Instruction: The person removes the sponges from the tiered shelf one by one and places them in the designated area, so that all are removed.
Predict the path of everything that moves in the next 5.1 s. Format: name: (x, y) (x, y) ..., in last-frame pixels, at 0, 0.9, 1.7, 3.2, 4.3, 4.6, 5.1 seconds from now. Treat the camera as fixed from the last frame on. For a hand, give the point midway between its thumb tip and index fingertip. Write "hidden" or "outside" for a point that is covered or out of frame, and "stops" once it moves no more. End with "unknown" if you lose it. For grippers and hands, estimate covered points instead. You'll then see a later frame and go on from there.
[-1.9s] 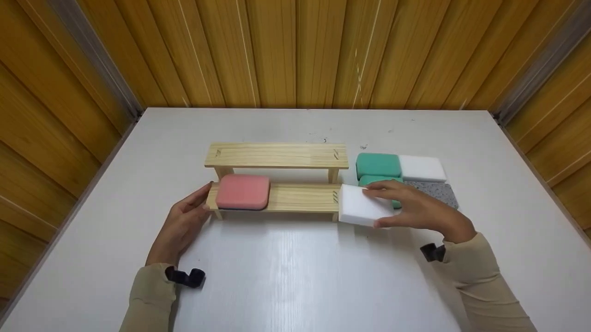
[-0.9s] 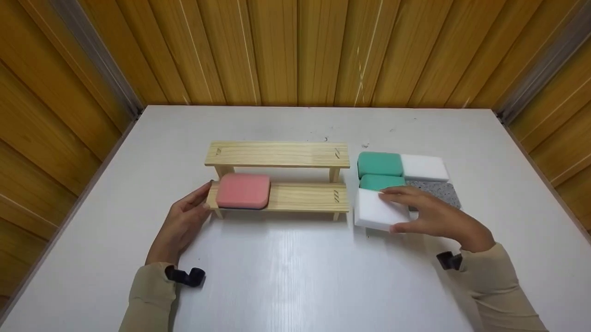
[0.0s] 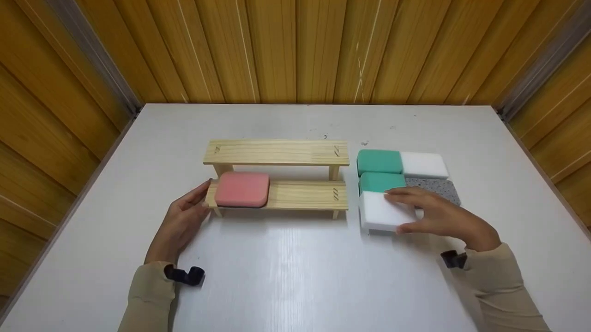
right hand: (396, 218) (396, 220) (396, 220) (394, 223) (386, 205) (378, 199) (362, 192)

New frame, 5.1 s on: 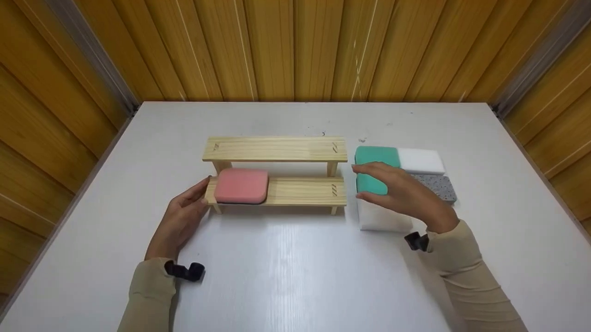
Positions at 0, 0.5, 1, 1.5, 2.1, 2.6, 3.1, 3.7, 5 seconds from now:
right hand: (360, 188) (337, 181) (311, 181) (287, 185) (268, 190) (255, 191) (249, 191) (251, 192) (258, 200)

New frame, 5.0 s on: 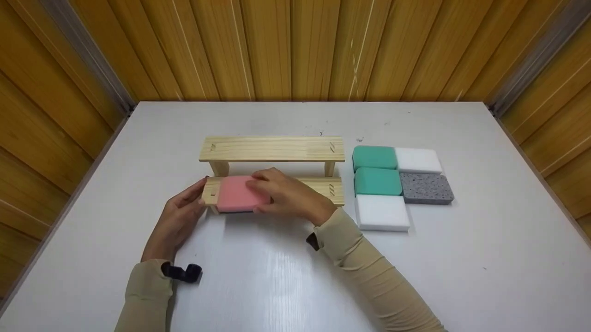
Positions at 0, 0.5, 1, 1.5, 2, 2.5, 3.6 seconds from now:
pink sponge with dark scouring pad: (244, 194) (249, 199) (257, 200) (271, 202) (289, 195) (307, 189) (332, 185)
right hand: (255, 200) (259, 203) (269, 204) (285, 205) (302, 201) (320, 195) (345, 192)

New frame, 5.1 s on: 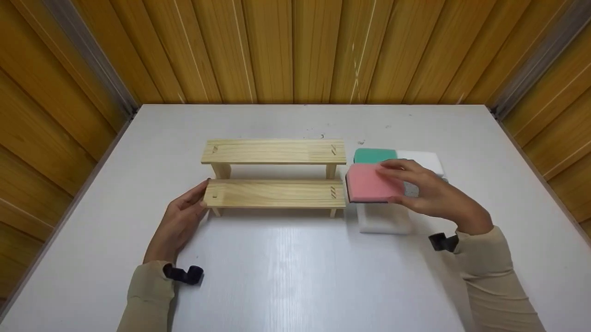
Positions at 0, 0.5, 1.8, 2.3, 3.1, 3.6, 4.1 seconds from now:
pink sponge with dark scouring pad: (375, 184) (391, 184) (430, 191) (441, 197) (443, 210) (441, 213) (438, 216)
right hand: (390, 189) (405, 191) (444, 197) (455, 203) (455, 215) (451, 219) (449, 220)

